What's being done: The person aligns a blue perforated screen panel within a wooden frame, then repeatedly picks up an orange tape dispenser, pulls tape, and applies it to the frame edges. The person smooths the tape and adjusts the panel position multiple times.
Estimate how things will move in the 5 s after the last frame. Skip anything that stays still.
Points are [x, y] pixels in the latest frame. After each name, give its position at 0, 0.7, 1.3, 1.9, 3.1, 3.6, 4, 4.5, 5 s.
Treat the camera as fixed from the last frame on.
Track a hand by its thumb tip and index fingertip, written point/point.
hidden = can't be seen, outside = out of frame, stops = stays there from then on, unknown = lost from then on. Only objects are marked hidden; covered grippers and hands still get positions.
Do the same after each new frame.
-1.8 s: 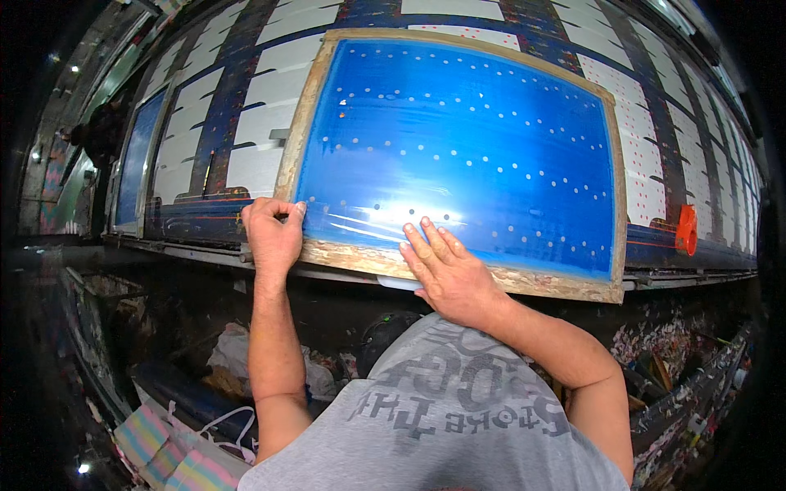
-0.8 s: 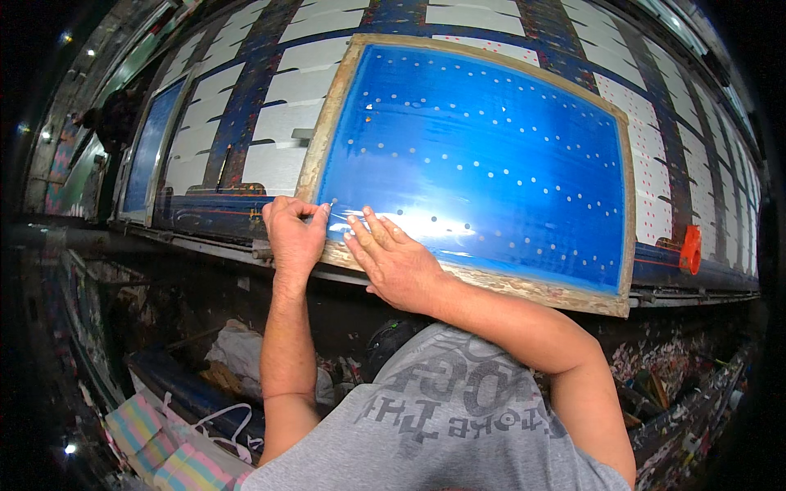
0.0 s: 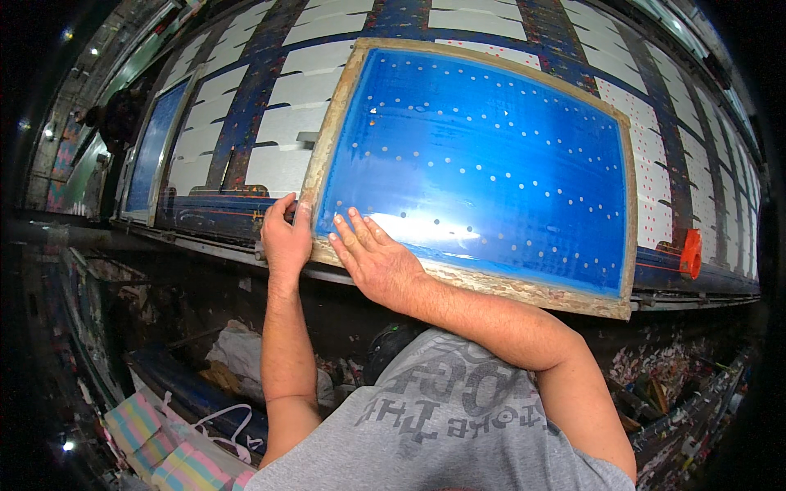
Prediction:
blue printing screen in wooden frame: [480, 167] [480, 167] [480, 167] [486, 169] [537, 163] [581, 187] [583, 173] [573, 164] [527, 160]
left hand: [304, 206]/[296, 199] [288, 204]/[292, 194] [273, 200]/[278, 192] [255, 216]/[243, 212] [311, 132]/[321, 130] [425, 56]/[428, 62] [421, 38]/[446, 46] [462, 117]/[486, 110] [419, 107]/[426, 100]
right hand: [353, 266]/[337, 233] [326, 263]/[312, 229] [559, 314]/[595, 271] [625, 250]/[631, 238] [653, 295]/[644, 282] [649, 346]/[641, 333] [648, 332]/[640, 315] [631, 325]/[621, 306] [539, 301]/[528, 305]

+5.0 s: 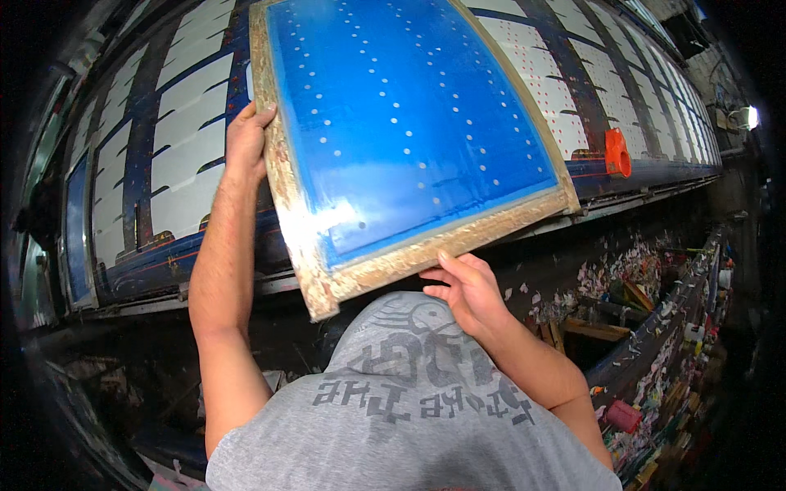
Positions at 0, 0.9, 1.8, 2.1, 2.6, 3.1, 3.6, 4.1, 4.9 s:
orange tape dispenser: [617, 153] [617, 153] [617, 153] [617, 153] [616, 151] [617, 146] [622, 196] [594, 222] [575, 268]
left hand: [272, 106]/[279, 96] [265, 114]/[274, 107] [184, 180]/[203, 202] [281, 213]/[291, 217] [419, 223]/[414, 226] [484, 218]/[495, 215] [570, 235]/[607, 191] [567, 265]/[586, 215] [537, 273]/[542, 256]
right hand: [444, 251]/[437, 258] [402, 260]/[397, 271] [559, 222]/[563, 216] [594, 203]/[595, 192] [602, 169]/[615, 162] [617, 171]/[620, 165] [634, 210]/[633, 211] [606, 234]/[608, 228] [572, 289]/[581, 273]

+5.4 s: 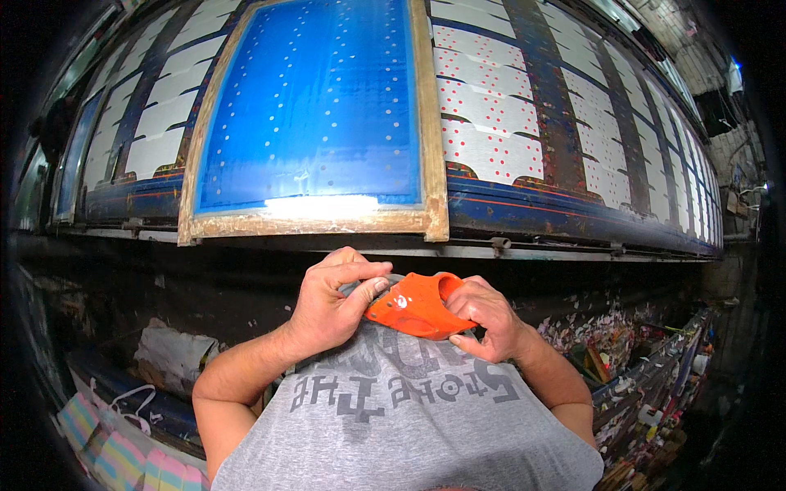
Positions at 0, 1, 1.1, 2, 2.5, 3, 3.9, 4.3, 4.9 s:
orange tape dispenser: [419, 306] [421, 318] [421, 317] [423, 311] [427, 295] [428, 282] [450, 263] [454, 243] [570, 188]
left hand: [381, 285]/[386, 272] [370, 304]/[373, 298] [369, 305]/[371, 300] [377, 317]/[369, 304] [379, 311]/[381, 302] [387, 275]/[392, 265] [416, 239]/[446, 241] [418, 258]/[445, 252] [407, 208]/[416, 163]
right hand: [449, 343]/[460, 325] [441, 353]/[459, 334] [440, 353]/[458, 335] [437, 350]/[460, 327] [420, 328]/[448, 311] [410, 316]/[442, 301] [432, 304]/[462, 293] [445, 279]/[461, 272] [558, 204]/[568, 205]

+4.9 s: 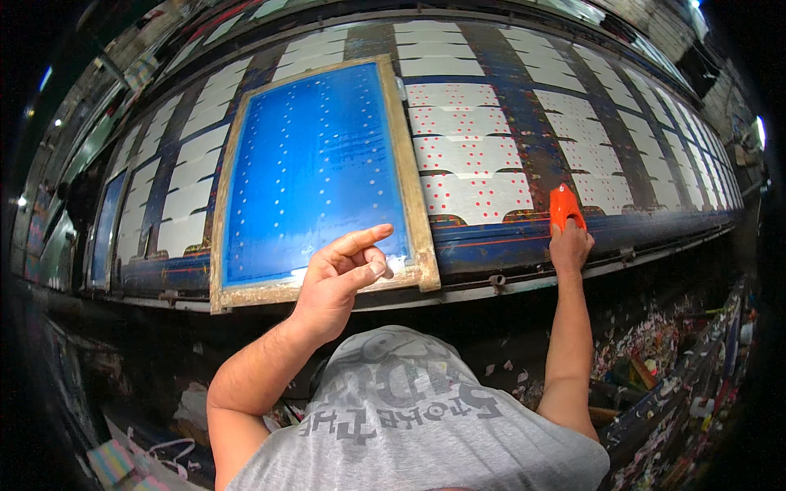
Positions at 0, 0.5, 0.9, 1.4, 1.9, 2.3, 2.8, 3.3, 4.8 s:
small piece of clear tape: [386, 269] [380, 292] [348, 307] [288, 282] [282, 276] [285, 277] [315, 231] [312, 229] hidden
left hand: [381, 267]/[387, 227] [373, 293]/[361, 224] [342, 312]/[333, 249] [269, 288]/[244, 243] [275, 283]/[232, 229] [274, 279]/[237, 236] [293, 309]/[264, 279] [297, 317]/[271, 288] [292, 314]/[266, 287]
right hand: [556, 227]/[567, 226] [417, 276]/[412, 248] [358, 306]/[364, 297] [316, 289]/[314, 286] [303, 290]/[293, 276] [293, 277]/[294, 275] [316, 229]/[321, 227] [312, 230]/[318, 226] [314, 237]/[317, 216]

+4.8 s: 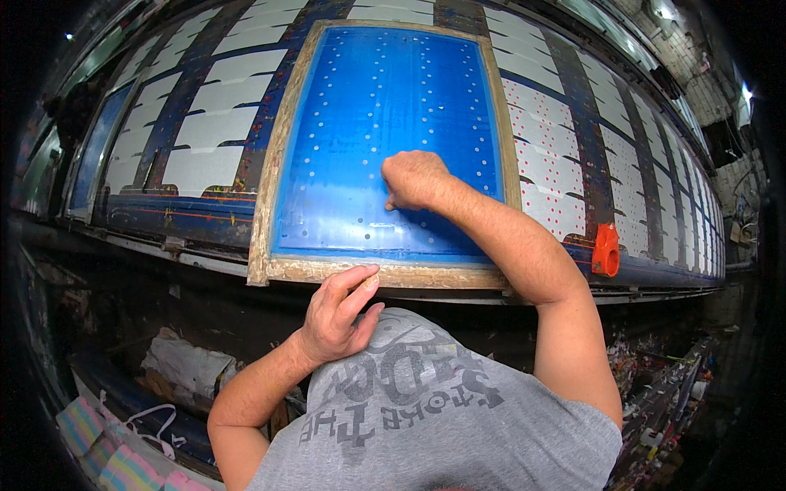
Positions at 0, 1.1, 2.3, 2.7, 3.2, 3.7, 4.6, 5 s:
left hand: [375, 303]/[377, 277] [344, 267]/[325, 215] [317, 238]/[303, 188] [284, 240]/[256, 199] [255, 260]/[220, 228] [260, 255]/[227, 220] [263, 260]/[233, 226] [265, 255]/[234, 225]
right hand: [394, 211]/[399, 187] [402, 225]/[400, 205] [379, 169]/[382, 163] [396, 87]/[392, 62] [431, 25]/[437, 9] [408, 47]/[400, 51] [406, 47]/[403, 51] [399, 50]/[408, 54]

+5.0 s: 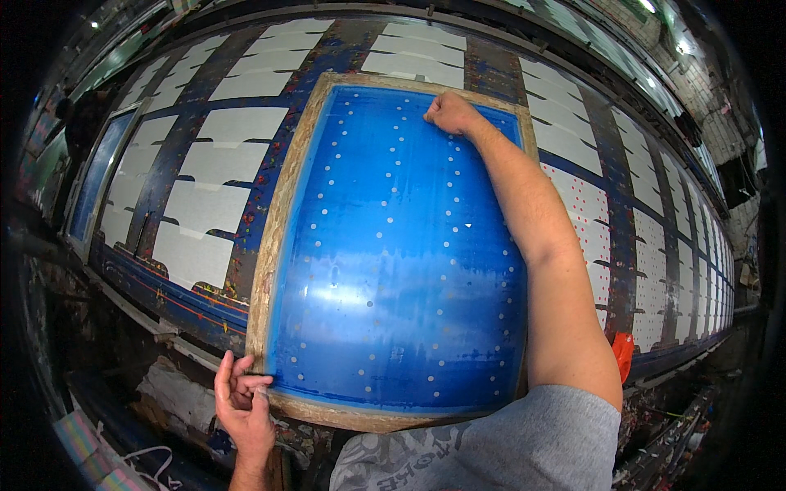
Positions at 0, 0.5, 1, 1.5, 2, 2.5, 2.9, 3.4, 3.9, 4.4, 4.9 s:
left hand: [260, 386]/[225, 349] [262, 387]/[227, 351] [257, 388]/[223, 354] [241, 397]/[208, 361] [221, 390]/[191, 359] [216, 378]/[188, 345] [215, 377]/[187, 346] [209, 376]/[184, 348] [206, 376]/[182, 350] [206, 372]/[182, 343] [205, 378]/[183, 350]
right hand: [421, 117]/[433, 122] [428, 109]/[428, 115] [433, 113]/[428, 117] [433, 114]/[439, 118] [436, 112]/[440, 118] [441, 117]/[444, 121] [444, 116]/[446, 124] [435, 120]/[450, 118] [448, 120]/[465, 117] [447, 136]/[441, 128] [447, 131]/[437, 122]

